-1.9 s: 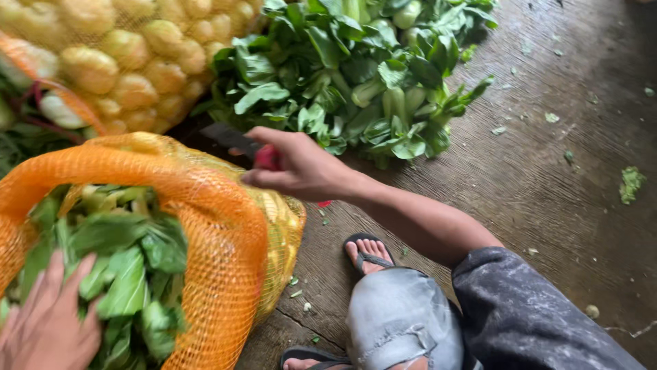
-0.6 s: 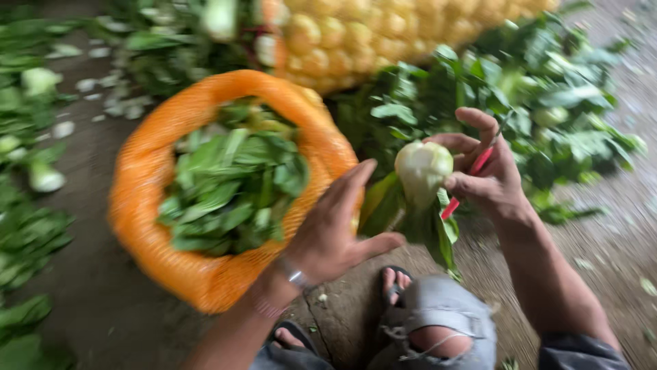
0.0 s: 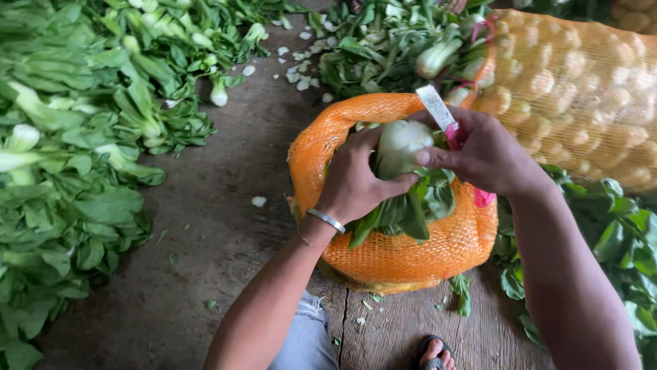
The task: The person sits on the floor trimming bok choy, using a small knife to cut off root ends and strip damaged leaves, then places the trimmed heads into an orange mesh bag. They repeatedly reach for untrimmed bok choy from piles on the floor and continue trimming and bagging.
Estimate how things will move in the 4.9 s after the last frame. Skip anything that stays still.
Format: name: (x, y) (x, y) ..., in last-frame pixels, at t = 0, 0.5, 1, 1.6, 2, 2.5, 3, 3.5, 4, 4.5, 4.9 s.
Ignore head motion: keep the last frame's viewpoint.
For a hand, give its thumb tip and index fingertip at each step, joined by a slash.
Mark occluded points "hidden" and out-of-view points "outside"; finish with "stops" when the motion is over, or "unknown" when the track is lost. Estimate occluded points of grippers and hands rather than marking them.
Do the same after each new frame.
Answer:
small knife with red handle: (451, 129) (424, 139) (422, 161) (458, 119) (436, 161) (417, 173) (419, 175) (467, 132) (455, 125) (442, 125) (459, 132)
bok choy head: (403, 166) (371, 140) (363, 132) (330, 128) (367, 149) (385, 162) (387, 168) (379, 167) (208, 294) (70, 100) hidden
bok choy leaf with pale stalk: hidden hidden (404, 99) (402, 142) stops
left hand: (417, 180)/(400, 132) (401, 162)/(374, 115) (386, 142)/(392, 127) (367, 147)/(329, 103) (401, 173)/(373, 122) (406, 190)/(392, 139) (399, 197)/(388, 145) (398, 196)/(387, 145) (182, 258)/(202, 250) (45, 168)/(123, 117) (324, 185)/(324, 162)
right hand: (423, 158)/(418, 121) (394, 170)/(409, 123) (392, 178)/(415, 147) (427, 137)/(451, 125) (436, 171)/(454, 148) (417, 192)/(428, 170) (419, 192)/(427, 169) (463, 145)/(477, 126) (453, 138)/(465, 121) (443, 132)/(454, 129) (461, 146)/(470, 136)

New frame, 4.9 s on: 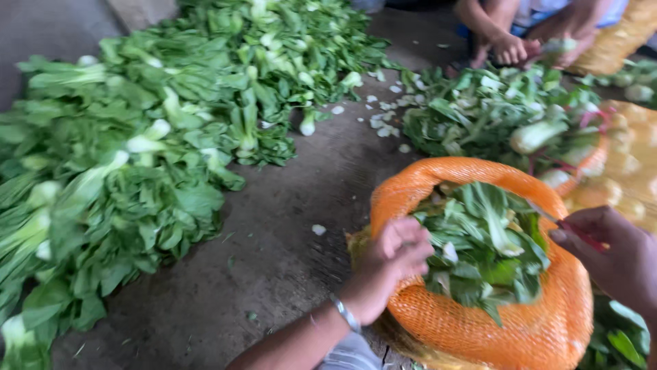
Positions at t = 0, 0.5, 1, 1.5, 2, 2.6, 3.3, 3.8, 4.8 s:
small knife with red handle: (560, 223) (549, 295) (540, 359) outside (619, 301) outside outside outside (524, 254)
bok choy head: hidden outside outside outside outside outside outside (489, 237) (470, 234)
small loose green leaf: outside outside outside outside (582, 285) hidden hidden hidden hidden
left hand: (418, 245)/(416, 221) outside outside/(467, 337) outside/(461, 338) (439, 358)/(442, 322) (381, 336)/(387, 310) outside (493, 226)/(494, 207) (486, 246)/(467, 206)
right hand: (560, 238)/(572, 230) outside outside outside (598, 315)/(617, 306) outside outside (549, 366)/(567, 337) (511, 271)/(539, 252)

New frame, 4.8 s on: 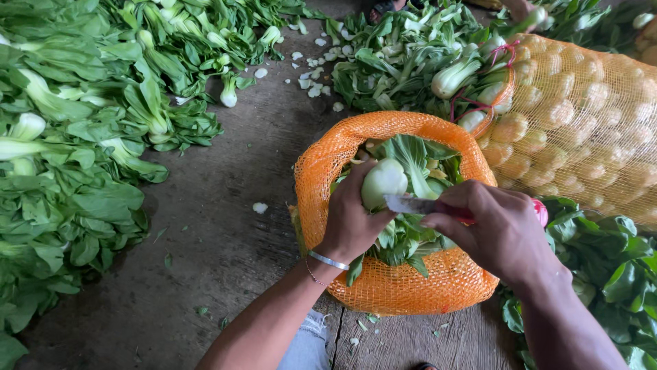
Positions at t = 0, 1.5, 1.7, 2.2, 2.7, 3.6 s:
small knife with red handle: (436, 209) (474, 169) (467, 175) (478, 165) (468, 167) outside
bok choy head: (386, 195) (395, 221) (368, 194) (252, 358) hidden hidden
left hand: (405, 205)/(381, 166) (406, 228)/(389, 198) (381, 204)/(369, 181) (227, 280)/(239, 284) (166, 130)/(208, 132) (323, 278)/(329, 254)
right hand: (426, 228)/(450, 204) (465, 176)/(483, 166) (469, 182)/(483, 173) (481, 168)/(485, 173) (469, 161)/(473, 169) outside

